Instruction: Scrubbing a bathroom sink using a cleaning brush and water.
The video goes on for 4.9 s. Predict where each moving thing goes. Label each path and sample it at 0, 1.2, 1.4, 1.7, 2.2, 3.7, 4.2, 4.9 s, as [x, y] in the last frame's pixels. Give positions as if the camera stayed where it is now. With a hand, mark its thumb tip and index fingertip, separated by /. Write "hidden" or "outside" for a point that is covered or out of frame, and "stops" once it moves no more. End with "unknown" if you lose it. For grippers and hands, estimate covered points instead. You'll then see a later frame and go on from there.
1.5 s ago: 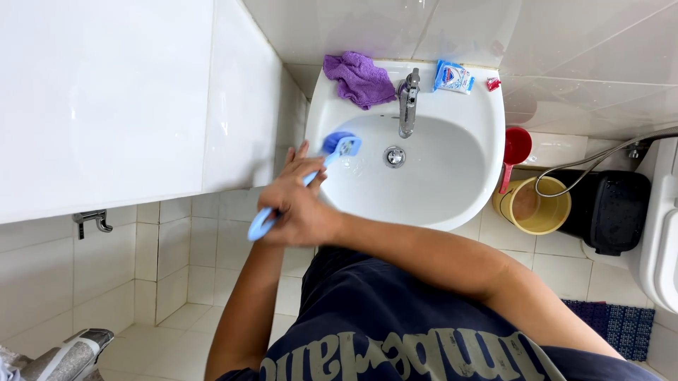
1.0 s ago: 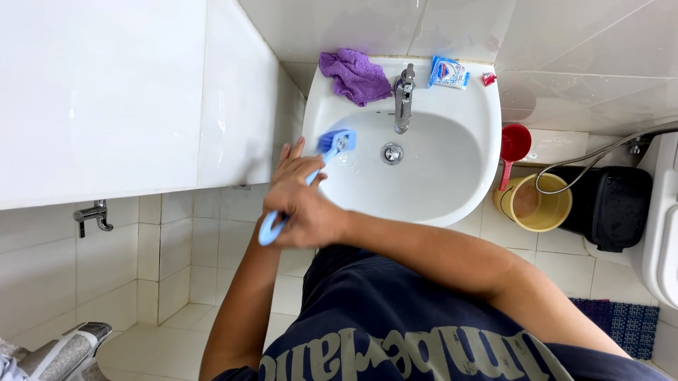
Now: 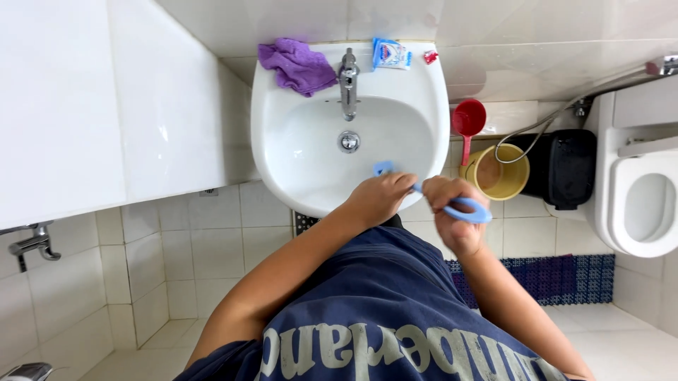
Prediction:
blue long-handled cleaning brush: [420, 187] [466, 163] [435, 165] [455, 165] [450, 135] [418, 124] [377, 131] [434, 147]
left hand: [410, 192]/[413, 181] [448, 162]/[453, 157] [424, 162]/[426, 158] [439, 166]/[444, 159] [437, 136]/[433, 132] [403, 124]/[396, 123] [355, 137]/[355, 126] [426, 150]/[424, 144]
right hand: [465, 236]/[440, 206] [491, 198]/[496, 203] [447, 192]/[451, 191] [513, 184]/[516, 172] [541, 134]/[527, 162] [497, 127]/[495, 143] [436, 133]/[435, 143] [489, 140]/[473, 153]

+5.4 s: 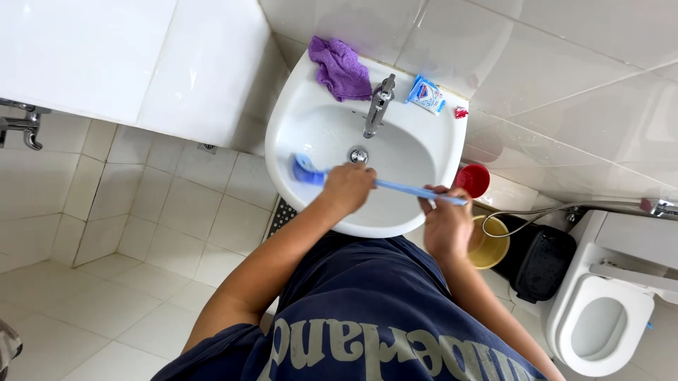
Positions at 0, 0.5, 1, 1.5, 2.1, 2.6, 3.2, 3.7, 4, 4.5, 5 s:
blue long-handled cleaning brush: [383, 183] [363, 195] [347, 156] [335, 153] [291, 206] [387, 194] [393, 202] [430, 186] [392, 212] [431, 211] [403, 226]
left hand: [377, 187]/[366, 183] [351, 193]/[353, 184] [349, 152]/[364, 135] [357, 143]/[361, 126] [314, 187]/[308, 177] [390, 209]/[384, 182] [377, 206]/[380, 194] [419, 188]/[424, 179] [376, 209]/[375, 206] [423, 211]/[427, 203] [400, 226]/[405, 217]
right hand: [456, 194]/[455, 199] [395, 236]/[389, 222] [343, 177]/[359, 181] [315, 179]/[321, 175] [290, 257]/[284, 246] [452, 200]/[437, 193] [459, 192]/[446, 205] [466, 190]/[460, 196] [434, 208]/[428, 223] [460, 215]/[460, 232] [417, 230]/[424, 244]

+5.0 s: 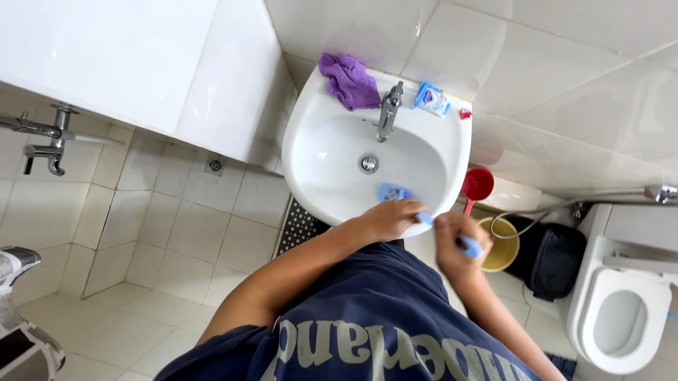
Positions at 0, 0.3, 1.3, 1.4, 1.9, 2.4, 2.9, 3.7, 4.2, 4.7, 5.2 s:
blue long-handled cleaning brush: [424, 218] [410, 206] [394, 203] [387, 194] [440, 202] [391, 202] [390, 197] [388, 200] [444, 190] [429, 199] [379, 192]
left hand: [418, 221]/[423, 212] [394, 210]/[392, 207] [383, 208]/[391, 193] [376, 198]/[381, 184] [435, 208]/[446, 193] [371, 203]/[382, 200] [376, 198]/[369, 197] [374, 207]/[369, 202] [429, 190]/[443, 181] [416, 191]/[418, 187] [369, 192]/[363, 185]
right hand: [441, 217]/[448, 231] [473, 192]/[465, 204] [402, 210]/[414, 220] [419, 188]/[414, 199] [463, 197]/[464, 214] [413, 198]/[418, 214] [448, 192]/[444, 203] [446, 191]/[444, 204] [465, 190]/[473, 207] [450, 216]/[449, 223] [448, 203]/[430, 200]

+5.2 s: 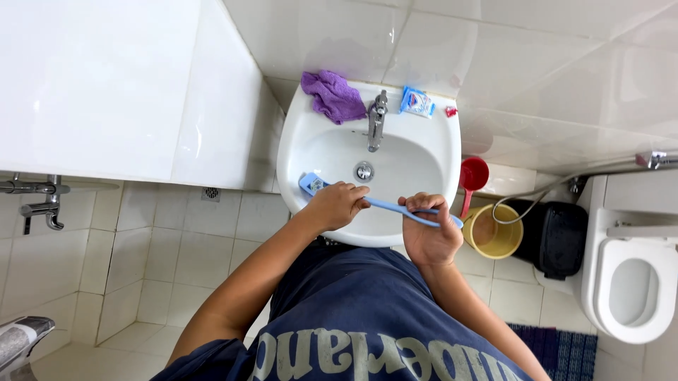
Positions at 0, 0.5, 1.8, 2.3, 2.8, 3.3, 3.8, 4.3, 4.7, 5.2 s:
blue long-handled cleaning brush: [379, 203] [367, 200] [336, 181] [368, 199] [423, 214] [403, 213] [395, 214] [445, 217] [400, 238] [425, 206]
left hand: [368, 203]/[361, 197] [358, 199]/[352, 191] [332, 181]/[321, 168] [357, 200]/[350, 198] [423, 220]/[418, 211] [392, 220]/[385, 219] [383, 220]/[370, 216] [438, 215]/[432, 209] [391, 239]/[390, 231] [413, 200]/[410, 197]
right hand: [448, 207]/[430, 207] [408, 241]/[413, 242] [362, 220]/[371, 222] [403, 204]/[400, 212] [432, 233]/[435, 242] [445, 205]/[449, 217] [440, 213]/[444, 223] [459, 233]/[463, 239] [412, 263]/[422, 270] [438, 239]/[444, 239]

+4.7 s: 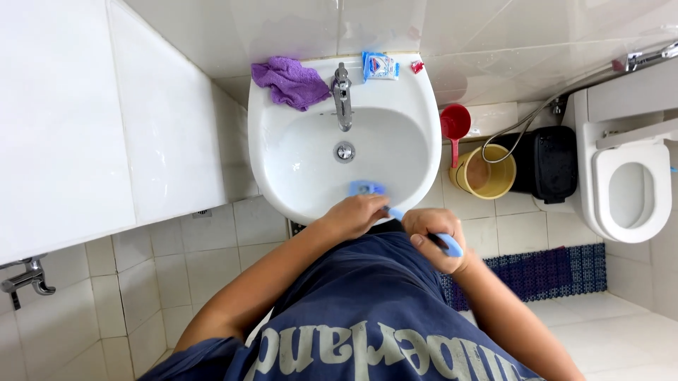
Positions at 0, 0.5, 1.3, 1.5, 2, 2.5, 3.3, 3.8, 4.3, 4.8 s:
blue long-handled cleaning brush: [396, 214] [414, 174] [423, 152] [438, 167] [424, 159] [428, 185] [416, 192] [405, 182] [405, 182] [386, 192]
left hand: [388, 215]/[385, 207] [401, 169]/[397, 166] [403, 156]/[406, 154] [416, 165]/[417, 152] [455, 187]/[447, 182] [452, 189]/[450, 187] [448, 194]/[449, 179] [426, 193]/[421, 192] [438, 190]/[428, 184] [427, 192]/[418, 194]
right hand: [413, 239]/[425, 244] [434, 206]/[440, 204] [459, 168]/[457, 159] [535, 198]/[486, 198] [463, 219]/[453, 213] [511, 178]/[472, 195] [476, 162]/[454, 148] [442, 173]/[446, 196] [452, 170]/[455, 191] [445, 181]/[452, 197]

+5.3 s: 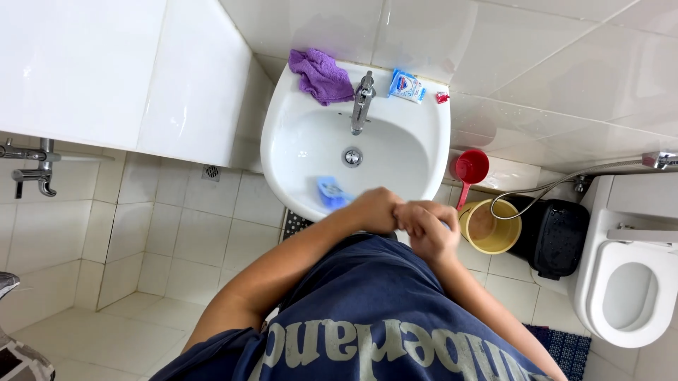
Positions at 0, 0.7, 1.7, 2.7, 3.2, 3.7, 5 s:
blue long-handled cleaning brush: [373, 207] [387, 197] [372, 209] [402, 218] [402, 220] [376, 214] [406, 211]
left hand: [404, 216]/[398, 217] [412, 216]/[405, 210] [407, 220]/[401, 216] [424, 233]/[423, 227] [426, 231]/[421, 228] [405, 233]/[398, 229] [425, 234]/[425, 225]
right hand: [418, 213]/[423, 238] [420, 200]/[415, 217] [406, 208]/[407, 217] [418, 234]/[424, 246] [441, 229]/[442, 248] [426, 225]/[424, 244] [408, 238]/[418, 254]

